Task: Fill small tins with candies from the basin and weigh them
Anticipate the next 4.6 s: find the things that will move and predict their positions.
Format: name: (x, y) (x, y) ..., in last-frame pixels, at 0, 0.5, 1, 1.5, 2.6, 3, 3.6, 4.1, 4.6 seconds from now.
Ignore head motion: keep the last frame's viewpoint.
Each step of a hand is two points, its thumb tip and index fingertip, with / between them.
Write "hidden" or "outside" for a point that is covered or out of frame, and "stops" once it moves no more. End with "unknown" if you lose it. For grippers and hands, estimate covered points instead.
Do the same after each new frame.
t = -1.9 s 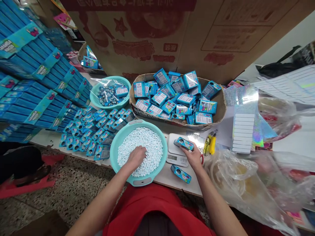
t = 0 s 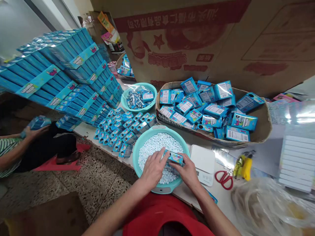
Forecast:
small blue candy tin: (175, 158) (148, 155) (126, 152) (129, 151) stops
small blue candy tin: (212, 197) (212, 197) (212, 197) (210, 174) (210, 158) (211, 157) (179, 160) (191, 159) (211, 159)
left hand: (159, 161)/(168, 151) (143, 161)/(144, 152) (128, 156)/(123, 152) (151, 158)/(150, 152) (163, 145)/(163, 147) (161, 139)/(163, 145) (169, 134)/(169, 144) (168, 146)/(164, 145) (163, 153)/(161, 152)
right hand: (171, 161)/(175, 155) (171, 164)/(174, 153) (200, 168)/(202, 163) (209, 176)/(212, 171) (224, 172)/(224, 170) (210, 160)/(216, 154) (177, 162)/(179, 155) (191, 163)/(194, 157) (210, 162)/(216, 156)

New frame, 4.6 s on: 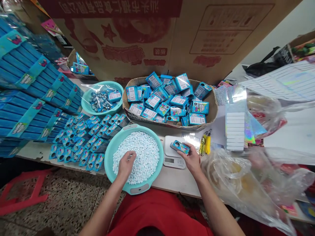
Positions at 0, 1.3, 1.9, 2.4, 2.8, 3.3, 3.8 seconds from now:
left hand: (136, 155)/(135, 154) (133, 166)/(133, 159) (137, 157)/(136, 157) (141, 157)/(139, 155) (145, 155)/(143, 154) (174, 144)/(179, 144) (165, 142)/(166, 141)
right hand: (179, 150)/(184, 144) (166, 168)/(167, 172) (184, 169)/(185, 171) (180, 170)/(182, 173) (182, 171)/(183, 173) (185, 170)/(185, 171) (189, 171)/(188, 172)

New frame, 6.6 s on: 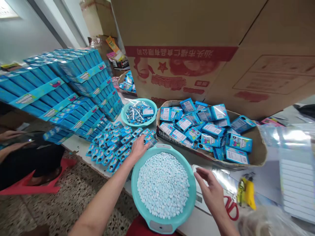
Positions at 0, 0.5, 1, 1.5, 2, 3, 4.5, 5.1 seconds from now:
small blue candy tin: (205, 147) (204, 146) (217, 170) (186, 190) (176, 188) (177, 187) (191, 188) (177, 186)
left hand: (148, 143)/(147, 136) (159, 156)/(159, 152) (179, 174)/(175, 170) (168, 167)/(167, 170) (165, 162)/(164, 164) (168, 161)/(169, 169) (172, 170)/(169, 174) (168, 160)/(168, 164)
right hand: (196, 173)/(197, 170) (205, 149)/(206, 144) (220, 171)/(226, 166) (183, 194)/(185, 184) (171, 190)/(173, 181) (170, 188)/(172, 180) (188, 189)/(192, 182) (175, 188)/(176, 179)

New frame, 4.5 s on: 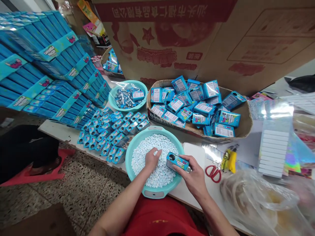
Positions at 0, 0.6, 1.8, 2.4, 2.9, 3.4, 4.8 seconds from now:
small blue candy tin: (177, 162) (165, 162) (162, 160) (166, 163) (201, 157) (201, 156) (170, 163)
left hand: (162, 149)/(159, 153) (155, 140)/(155, 144) (153, 139)/(155, 147) (149, 138)/(149, 147) (169, 159)/(166, 156) (150, 144)/(151, 148) (157, 140)/(158, 148)
right hand: (175, 164)/(178, 157) (163, 164)/(164, 157) (161, 163)/(162, 156) (163, 167)/(167, 159) (200, 158)/(204, 154) (218, 169)/(220, 164) (166, 166)/(169, 158)

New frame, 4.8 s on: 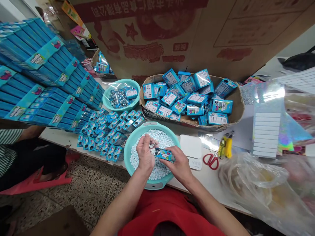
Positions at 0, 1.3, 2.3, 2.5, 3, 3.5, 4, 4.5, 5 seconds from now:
small blue candy tin: (164, 155) (197, 149) (197, 149) (193, 149) (176, 148) (196, 145) stops
left hand: (148, 134)/(151, 141) (152, 152)/(152, 150) (153, 151)/(153, 151) (153, 143)/(158, 143) (155, 139)/(159, 140) (153, 155)/(153, 147) (156, 154)/(157, 149) (163, 151)/(164, 147) (167, 150)/(168, 149)
right hand: (160, 158)/(163, 150) (218, 155)/(218, 150) (196, 153)/(202, 149) (191, 153)/(196, 147) (176, 152)/(180, 145) (195, 149)/(200, 144) (202, 171)/(200, 169) (199, 179)/(197, 177) (202, 180)/(201, 179)

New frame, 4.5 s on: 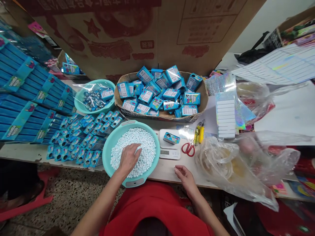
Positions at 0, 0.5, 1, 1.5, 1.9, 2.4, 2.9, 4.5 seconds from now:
small blue candy tin: (172, 138) (172, 138) (172, 138) (172, 138) (172, 138) (172, 138) (174, 139) (111, 145)
left hand: (140, 149)/(142, 145) (146, 147)/(148, 146) (150, 144)/(149, 145) (164, 134)/(170, 132) (164, 133)/(168, 131) (146, 139)/(146, 138) (172, 143)/(176, 134) (108, 149)/(105, 140)
right hand: (175, 168)/(175, 167) (178, 169)/(178, 168) (177, 166)/(177, 166) (182, 168)/(181, 167) (179, 165)/(179, 164) (179, 164)/(179, 164) (177, 165)/(177, 165) (139, 156)/(144, 143)

